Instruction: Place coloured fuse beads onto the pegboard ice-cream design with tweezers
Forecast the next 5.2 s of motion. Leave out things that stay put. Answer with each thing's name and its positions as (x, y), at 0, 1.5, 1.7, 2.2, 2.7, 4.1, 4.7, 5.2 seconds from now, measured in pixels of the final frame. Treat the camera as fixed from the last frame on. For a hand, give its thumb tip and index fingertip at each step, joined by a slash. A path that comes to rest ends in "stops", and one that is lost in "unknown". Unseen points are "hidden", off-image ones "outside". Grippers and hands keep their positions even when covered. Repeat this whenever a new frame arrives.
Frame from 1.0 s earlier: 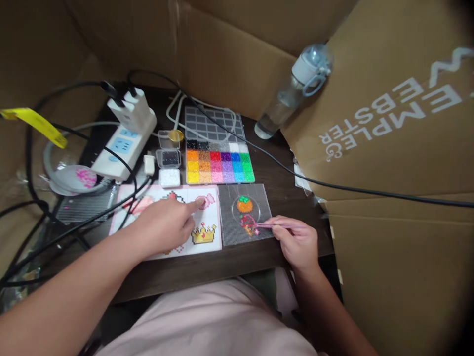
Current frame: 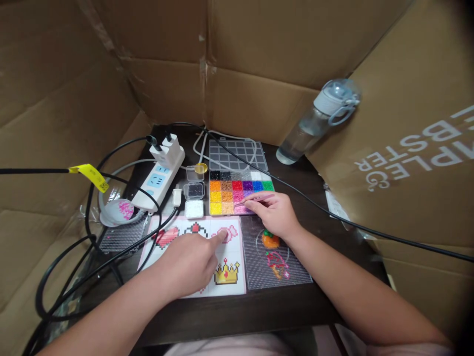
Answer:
pink tweezers: (253, 201) (313, 236) (317, 266) (316, 272) (312, 274) (251, 199) (251, 200) (286, 195)
right hand: (244, 201)/(242, 204) (302, 235)/(297, 236) (309, 263)/(306, 265) (301, 268)/(297, 271) (299, 268)/(295, 272) (243, 201)/(240, 205) (242, 202)/(240, 206) (273, 195)/(269, 199)

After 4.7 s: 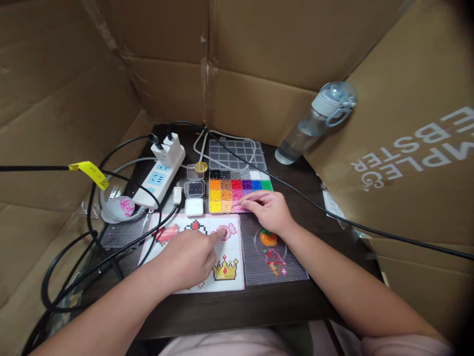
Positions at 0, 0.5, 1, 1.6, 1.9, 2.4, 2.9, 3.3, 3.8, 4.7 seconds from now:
pink tweezers: (250, 199) (284, 194) (309, 245) (304, 258) (304, 258) (303, 258) (303, 258) (303, 260) (302, 260) (303, 266)
right hand: (241, 201)/(240, 204) (271, 194)/(267, 197) (301, 244)/(296, 243) (295, 256)/(292, 259) (294, 258)/(291, 262) (293, 258)/(289, 262) (293, 259)/(289, 263) (293, 259)/(289, 263) (294, 259)/(290, 263) (293, 264)/(292, 267)

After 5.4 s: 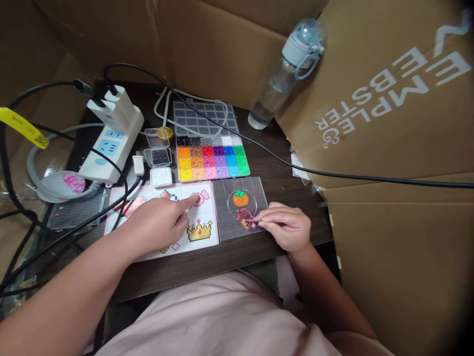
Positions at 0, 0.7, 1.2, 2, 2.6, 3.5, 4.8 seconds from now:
pink tweezers: (268, 222) (269, 223) (269, 223) (272, 221) (268, 221) (268, 183) (260, 163)
right hand: (258, 221)/(259, 225) (258, 222)/(259, 226) (257, 222)/(260, 226) (260, 220)/(263, 222) (257, 221)/(258, 224) (260, 184)/(260, 185) (254, 162)/(253, 165)

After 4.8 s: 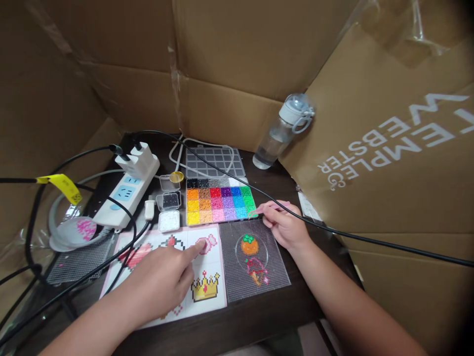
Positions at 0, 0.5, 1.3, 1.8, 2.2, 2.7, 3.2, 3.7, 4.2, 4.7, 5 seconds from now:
pink tweezers: (270, 209) (267, 210) (226, 201) (223, 203) (222, 203) (223, 203) (227, 199) (224, 202) (244, 198) (297, 270) (294, 275)
right hand: (263, 207)/(262, 210) (254, 210)/(254, 211) (215, 203)/(215, 205) (214, 205)/(214, 208) (215, 204)/(214, 207) (215, 204)/(214, 207) (216, 201)/(215, 204) (215, 204)/(214, 207) (231, 195)/(230, 200) (290, 266)/(290, 268) (283, 272)/(281, 277)

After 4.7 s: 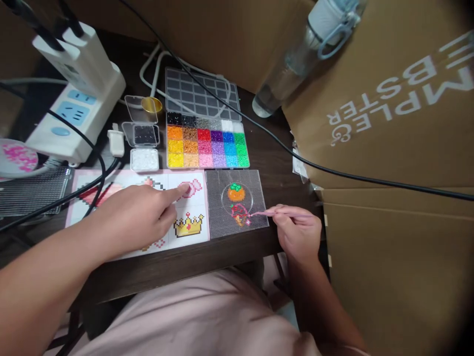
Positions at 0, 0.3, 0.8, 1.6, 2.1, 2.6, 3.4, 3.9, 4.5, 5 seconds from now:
pink tweezers: (280, 214) (276, 218) (272, 218) (273, 218) (280, 215) (284, 147) (305, 142) (296, 143) (289, 137) (283, 139)
left hand: (172, 204)/(185, 188) (171, 204)/(183, 188) (170, 204)/(185, 188) (171, 204)/(184, 188) (174, 193)/(179, 195) (169, 180)/(137, 208) (176, 196)/(121, 221) (168, 218)/(130, 226) (163, 188)/(129, 216) (168, 193)/(135, 213)
right hand: (274, 211)/(273, 212) (266, 215)/(263, 219) (260, 216)/(257, 219) (263, 217)/(262, 218) (273, 214)/(275, 212) (278, 134)/(281, 144) (299, 131)/(300, 149) (290, 134)/(294, 149) (286, 123)/(283, 141) (279, 120)/(279, 138)

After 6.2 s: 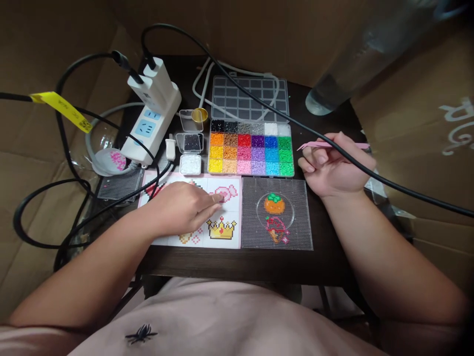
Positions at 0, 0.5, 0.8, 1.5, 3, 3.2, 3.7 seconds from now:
pink tweezers: (333, 145) (332, 148) (341, 146) (316, 142) (269, 150) (269, 149) (275, 144)
left hand: (219, 209)/(218, 207) (220, 211)/(224, 201) stops
right hand: (335, 127)/(327, 145) (346, 122)/(324, 143) (344, 127)/(323, 138) (308, 135)/(298, 136) (257, 147)/(254, 150) (258, 146)/(254, 150) (261, 143)/(257, 147)

